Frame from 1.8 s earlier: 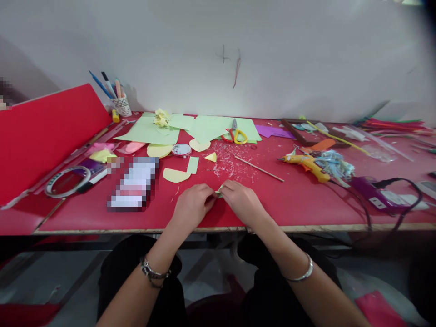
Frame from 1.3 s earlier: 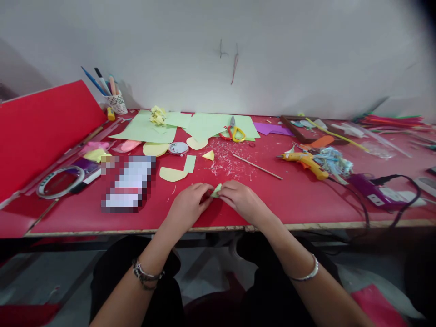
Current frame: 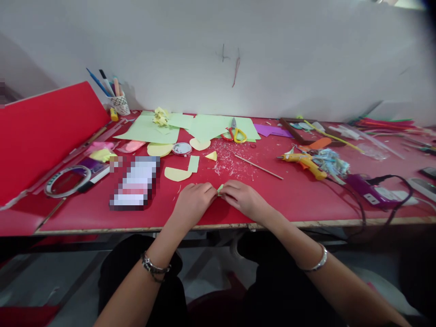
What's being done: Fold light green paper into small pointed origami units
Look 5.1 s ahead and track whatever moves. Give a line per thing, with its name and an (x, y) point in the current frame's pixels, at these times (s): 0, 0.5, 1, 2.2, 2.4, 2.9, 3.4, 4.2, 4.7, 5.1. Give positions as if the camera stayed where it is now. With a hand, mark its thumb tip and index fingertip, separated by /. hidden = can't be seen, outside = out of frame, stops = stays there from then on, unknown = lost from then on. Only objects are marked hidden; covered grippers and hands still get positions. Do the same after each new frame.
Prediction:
thin wooden stick: (259, 167) (259, 167) (259, 167) (259, 167) (256, 167) (236, 192) (235, 197) (232, 200) (231, 199) (228, 199)
right hand: (223, 195)/(219, 196) (225, 189)/(222, 197) (226, 192)/(228, 204) (250, 171)/(247, 165) (254, 171)/(251, 167) (236, 190)/(232, 191) (236, 196)/(230, 194) (230, 201)/(226, 203) (230, 205)/(222, 201) (227, 202)/(224, 203)

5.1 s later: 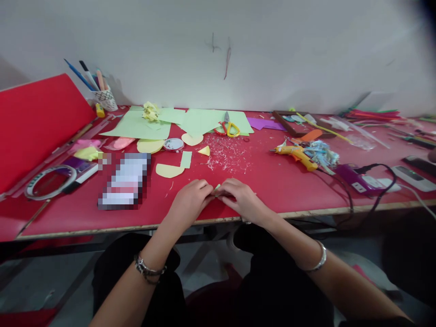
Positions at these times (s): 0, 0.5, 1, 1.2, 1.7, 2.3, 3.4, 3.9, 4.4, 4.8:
thin wooden stick: (220, 193) (219, 192) (218, 191) (219, 192) (220, 191) (215, 190) (215, 187) (214, 185) (219, 182) (224, 180)
left hand: (212, 196)/(211, 197) (213, 194)/(211, 195) (212, 192)/(208, 196) (212, 193)/(209, 196) (212, 194)/(208, 196) (211, 191)/(208, 193) (209, 187)/(209, 191) (208, 187)/(208, 188) (211, 185)/(206, 186) (207, 186)/(205, 183)
right hand: (220, 197)/(217, 198) (218, 194)/(218, 197) (218, 191)/(217, 193) (219, 194)/(218, 197) (218, 191)/(218, 195) (216, 191)/(216, 194) (216, 186)/(215, 190) (218, 189)/(209, 184) (216, 186)/(208, 182) (221, 181)/(217, 183)

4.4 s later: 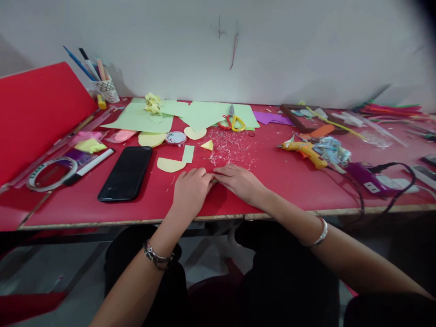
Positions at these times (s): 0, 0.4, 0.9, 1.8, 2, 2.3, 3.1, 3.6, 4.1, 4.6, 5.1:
folded light green paper: (215, 180) (215, 179) (205, 177) (204, 176) (205, 177) (207, 181) (205, 179) (209, 178) (212, 174) (211, 174) (210, 179)
thin wooden stick: (222, 178) (227, 176) (242, 168) (243, 158) stops
left hand: (213, 180)/(208, 182) (209, 181)/(207, 178) (200, 180)/(197, 175) (191, 170)/(192, 169) (194, 171)/(194, 170) (199, 176)/(201, 178) (205, 188)/(204, 176) (208, 184)/(212, 162) (209, 179)/(211, 168) (205, 177)/(207, 175) (205, 176)/(206, 178)
right hand: (218, 181)/(210, 177) (224, 177)/(220, 179) (256, 170)/(255, 173) (212, 180)/(211, 173) (214, 183)/(208, 177) (219, 170)/(213, 169) (213, 175)/(208, 175) (213, 181)/(210, 174) (218, 177)/(213, 176) (214, 179)/(210, 175) (213, 186)/(210, 176)

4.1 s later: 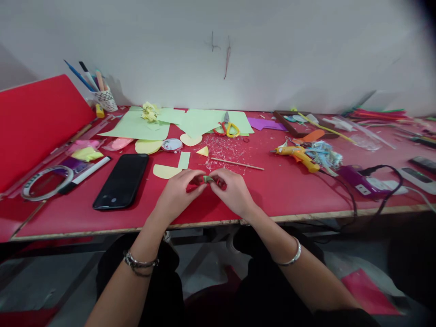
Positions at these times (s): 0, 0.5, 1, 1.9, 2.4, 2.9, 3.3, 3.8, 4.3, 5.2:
folded light green paper: (207, 180) (206, 181) (205, 185) (208, 194) (207, 194) (207, 194) (211, 204) (213, 205) (213, 195) (207, 175)
left hand: (204, 185)/(206, 174) (200, 183)/(202, 181) (200, 182)/(202, 184) (206, 191)/(204, 196) (204, 190)/(204, 195) (205, 191)/(202, 196) (212, 199)/(210, 205) (209, 201)/(210, 206) (206, 192)/(205, 196) (202, 181)/(200, 188)
right hand: (213, 183)/(208, 182) (209, 185)/(205, 181) (207, 192)/(204, 182) (214, 186)/(210, 190) (216, 200)/(214, 194) (217, 190)/(214, 195) (217, 199)/(220, 201) (219, 206)/(218, 203) (217, 190)/(216, 187) (214, 184)/(217, 186)

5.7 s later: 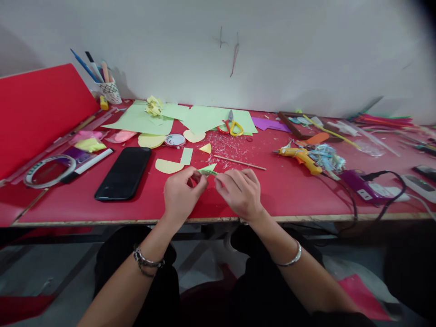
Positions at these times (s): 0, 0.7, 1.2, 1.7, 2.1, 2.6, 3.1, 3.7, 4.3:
folded light green paper: (208, 170) (209, 170) (209, 169) (214, 173) (214, 181) (213, 181) (212, 183) stops
right hand: (220, 180)/(217, 180) (220, 179)/(217, 180) (215, 180)/(213, 181) (209, 190)/(210, 190) (219, 189)/(224, 183) (214, 195)/(219, 182) (215, 200)/(218, 187) (219, 200)/(218, 188) (225, 187)/(222, 187)

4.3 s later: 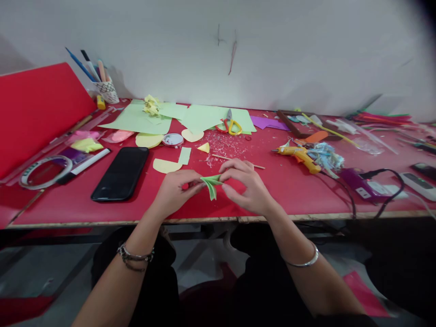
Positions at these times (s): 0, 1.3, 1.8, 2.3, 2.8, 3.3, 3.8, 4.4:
folded light green paper: (211, 184) (218, 217) (216, 222) (220, 202) (220, 208) (222, 220) (221, 211) (218, 203)
left hand: (206, 183)/(202, 189) (214, 209)/(215, 214) (217, 214)/(216, 220) (211, 200)/(212, 201) (211, 207)/(210, 211) (214, 223)/(208, 226) (213, 206)/(212, 209) (209, 188)/(206, 184)
right hand: (222, 186)/(220, 186) (217, 202)/(212, 202) (221, 207)/(219, 209) (229, 189)/(228, 194) (229, 195)/(228, 200) (227, 204)/(226, 208) (227, 197)/(226, 200) (227, 192)/(227, 195)

